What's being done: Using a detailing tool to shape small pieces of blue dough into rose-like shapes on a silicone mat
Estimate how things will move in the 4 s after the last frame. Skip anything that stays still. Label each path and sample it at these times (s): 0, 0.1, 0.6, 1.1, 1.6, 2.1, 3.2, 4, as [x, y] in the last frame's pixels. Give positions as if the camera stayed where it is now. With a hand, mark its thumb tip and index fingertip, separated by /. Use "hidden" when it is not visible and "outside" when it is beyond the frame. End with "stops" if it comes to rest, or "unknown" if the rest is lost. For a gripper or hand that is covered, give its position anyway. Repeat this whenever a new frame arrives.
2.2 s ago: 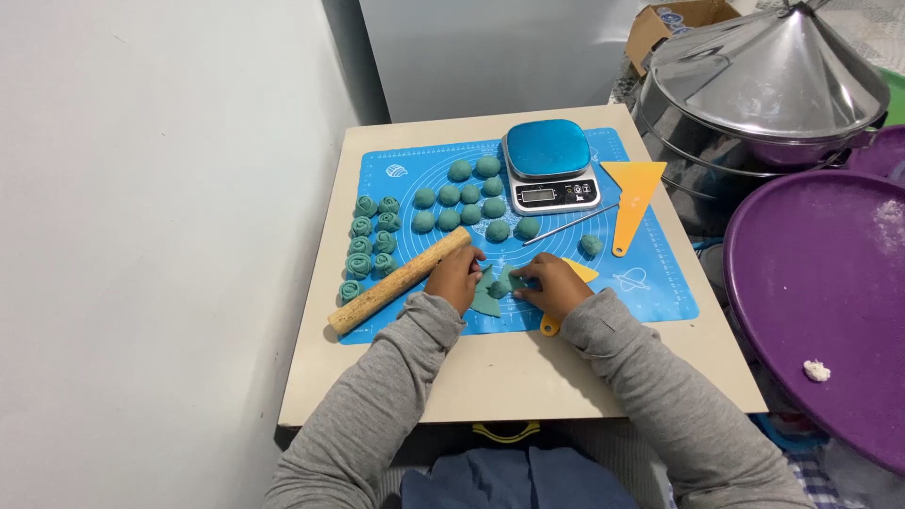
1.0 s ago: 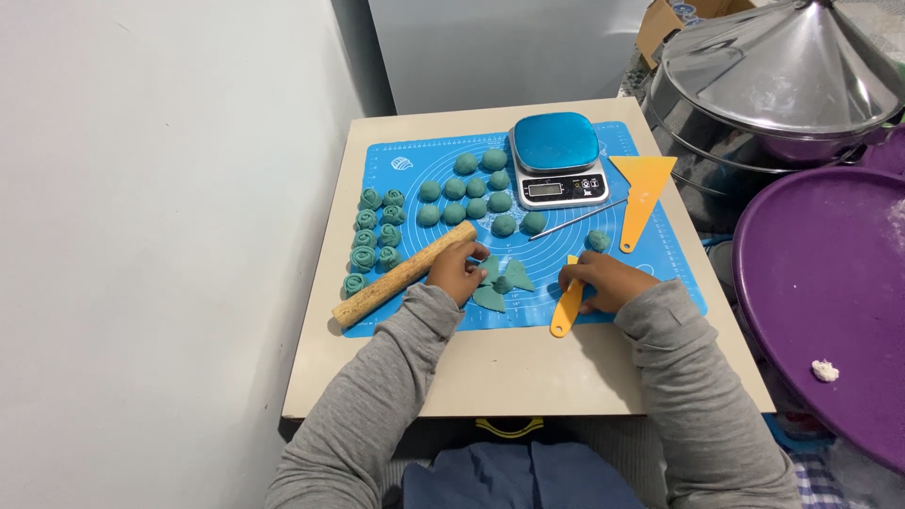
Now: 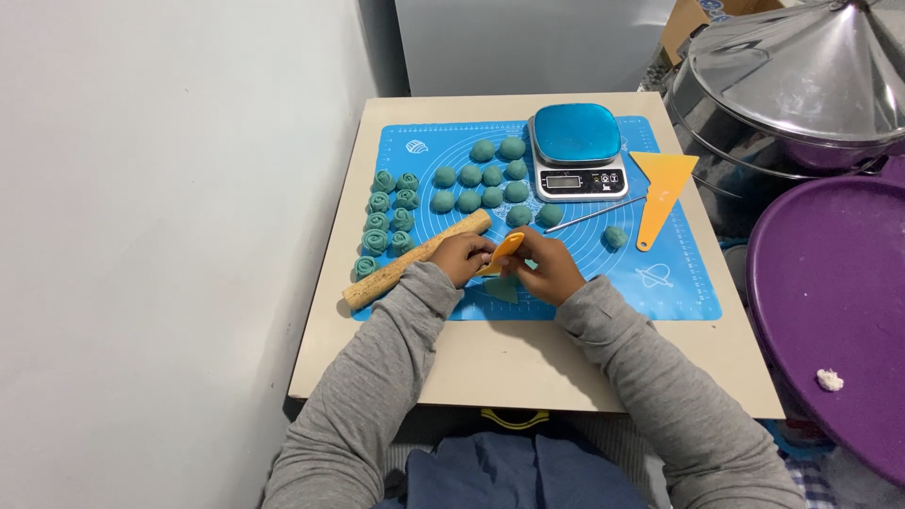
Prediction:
small orange scraper: [502, 254] [502, 256] [497, 258] [492, 260] [497, 257] [582, 251] hidden hidden
left hand: [490, 253]/[500, 250] [487, 252]/[500, 249] [484, 251]/[499, 248] [483, 253]/[498, 248] [480, 250]/[501, 247] [494, 265]/[503, 244] [501, 249]/[511, 236] [504, 254]/[512, 229]
right hand: [505, 262]/[501, 248] [507, 261]/[502, 249] [501, 265]/[496, 252] [498, 265]/[495, 256] [502, 258]/[505, 253] [573, 242]/[562, 220] [533, 264]/[526, 249] [537, 256]/[534, 241]

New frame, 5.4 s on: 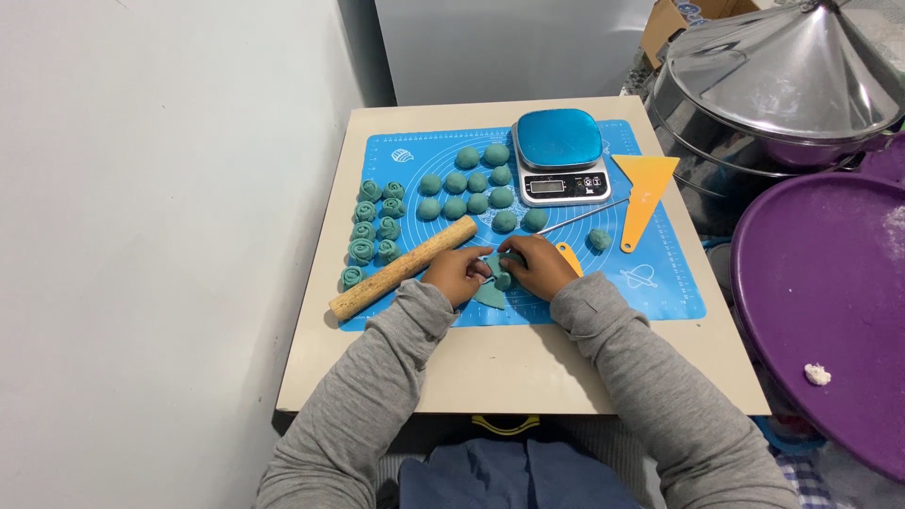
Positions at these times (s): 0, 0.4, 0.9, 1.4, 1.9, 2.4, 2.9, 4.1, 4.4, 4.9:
left hand: [475, 278]/[492, 249] [485, 283]/[505, 255] [485, 280]/[504, 255] [483, 282]/[502, 263] [489, 280]/[484, 282] [485, 295]/[485, 291] [486, 300]/[487, 285] [457, 289]/[468, 286] stops
right hand: [506, 261]/[500, 252] [504, 260]/[499, 253] [504, 262]/[500, 253] [506, 262]/[499, 251] [507, 263]/[502, 252] [518, 256]/[505, 249] [538, 256]/[517, 244] [564, 234]/[551, 226] [556, 230]/[548, 227] [549, 226]/[546, 228]

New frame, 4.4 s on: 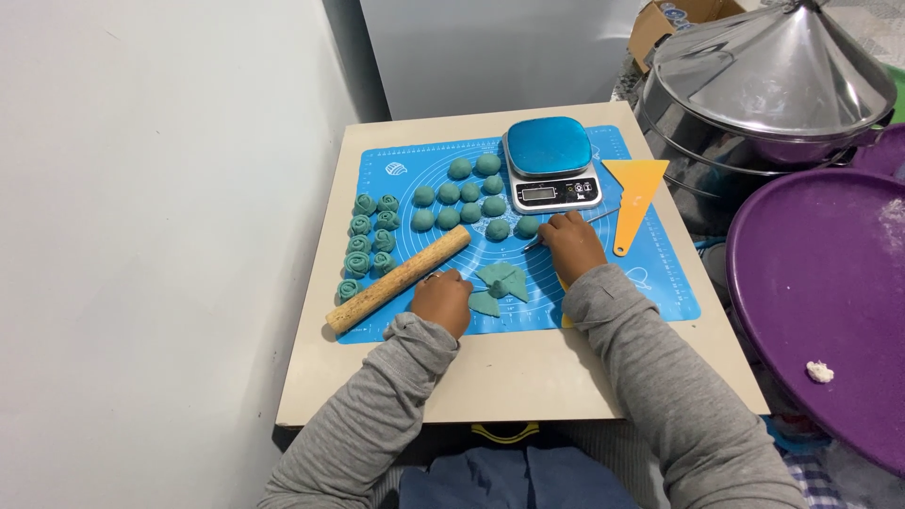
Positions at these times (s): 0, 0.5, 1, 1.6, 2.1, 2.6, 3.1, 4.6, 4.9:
left hand: [453, 300]/[465, 298] [460, 301]/[466, 295] [474, 298]/[473, 295] [500, 315]/[499, 313] [486, 294]/[483, 292] [487, 288]/[486, 283] [480, 277]/[477, 282] [487, 306]/[489, 288] [486, 311]/[486, 293]

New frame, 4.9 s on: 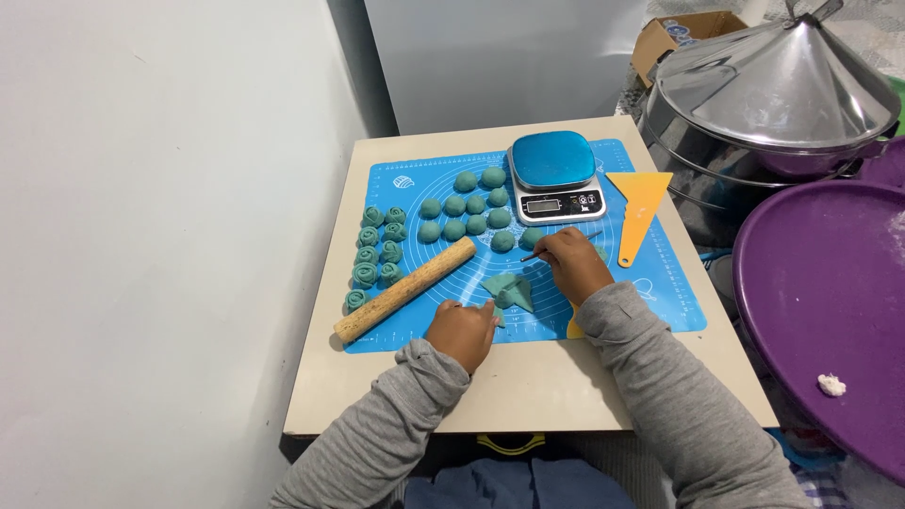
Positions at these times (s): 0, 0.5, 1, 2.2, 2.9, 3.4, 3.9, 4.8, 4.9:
thin metal detailing tool: [563, 245] [562, 246] [561, 246] [561, 250] [563, 251] [563, 252] [563, 252] [503, 275] [499, 297]
left hand: [491, 322]/[490, 304] [496, 324]/[491, 306] [493, 321]/[486, 312] [487, 322]/[476, 311] [497, 326]/[488, 313] [502, 337]/[488, 316] [499, 332]/[481, 314] [442, 282]/[450, 264] [451, 288]/[459, 269]
right hand: [543, 253]/[537, 253] [543, 254]/[536, 254] [541, 255]/[536, 255] [537, 249]/[522, 247] [539, 249]/[525, 245] [537, 249]/[525, 246] [538, 251]/[525, 247] [527, 284]/[509, 275] [521, 302]/[509, 295]

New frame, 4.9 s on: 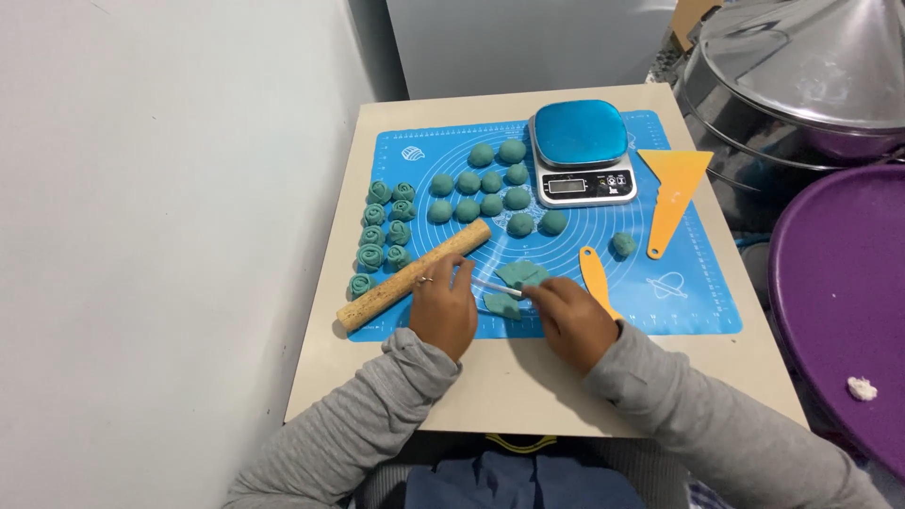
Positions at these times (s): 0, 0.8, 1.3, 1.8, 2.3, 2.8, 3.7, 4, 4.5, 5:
left hand: [462, 282]/[471, 262] [493, 312]/[502, 282] [489, 311]/[495, 286] [493, 312]/[499, 284] [494, 310]/[501, 278] [494, 309]/[498, 283] [493, 312]/[496, 281] [493, 313]/[495, 288] [493, 310]/[498, 289] [494, 316]/[501, 284]
right hand: [538, 300]/[525, 291] [543, 314]/[536, 301] [539, 325]/[528, 308] [546, 318]/[536, 302] [548, 316]/[535, 300] [541, 323]/[533, 307] [540, 315]/[531, 305] stops

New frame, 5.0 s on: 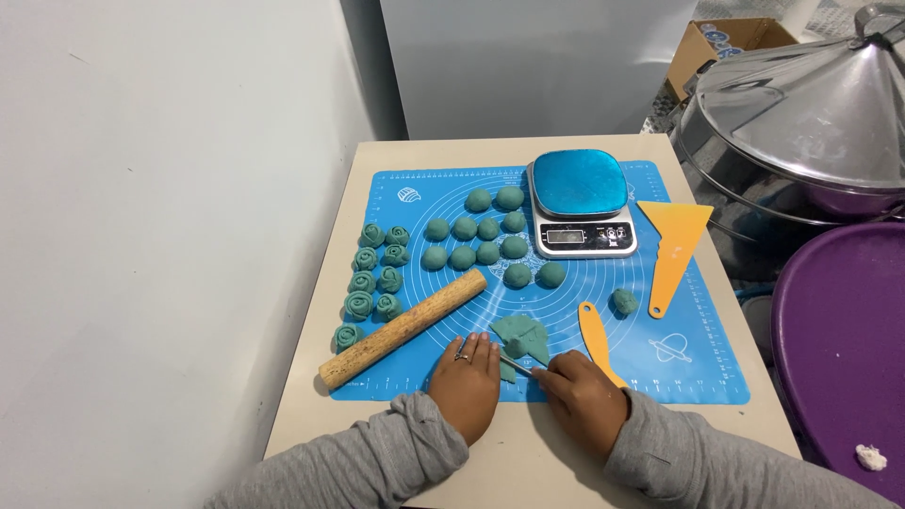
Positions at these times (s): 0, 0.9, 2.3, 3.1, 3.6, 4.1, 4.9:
left hand: [488, 378]/[497, 343] [464, 378]/[492, 347] [468, 357]/[490, 340] [466, 367]/[492, 343] [466, 358]/[494, 339] [464, 368]/[489, 343] [467, 354]/[489, 342]

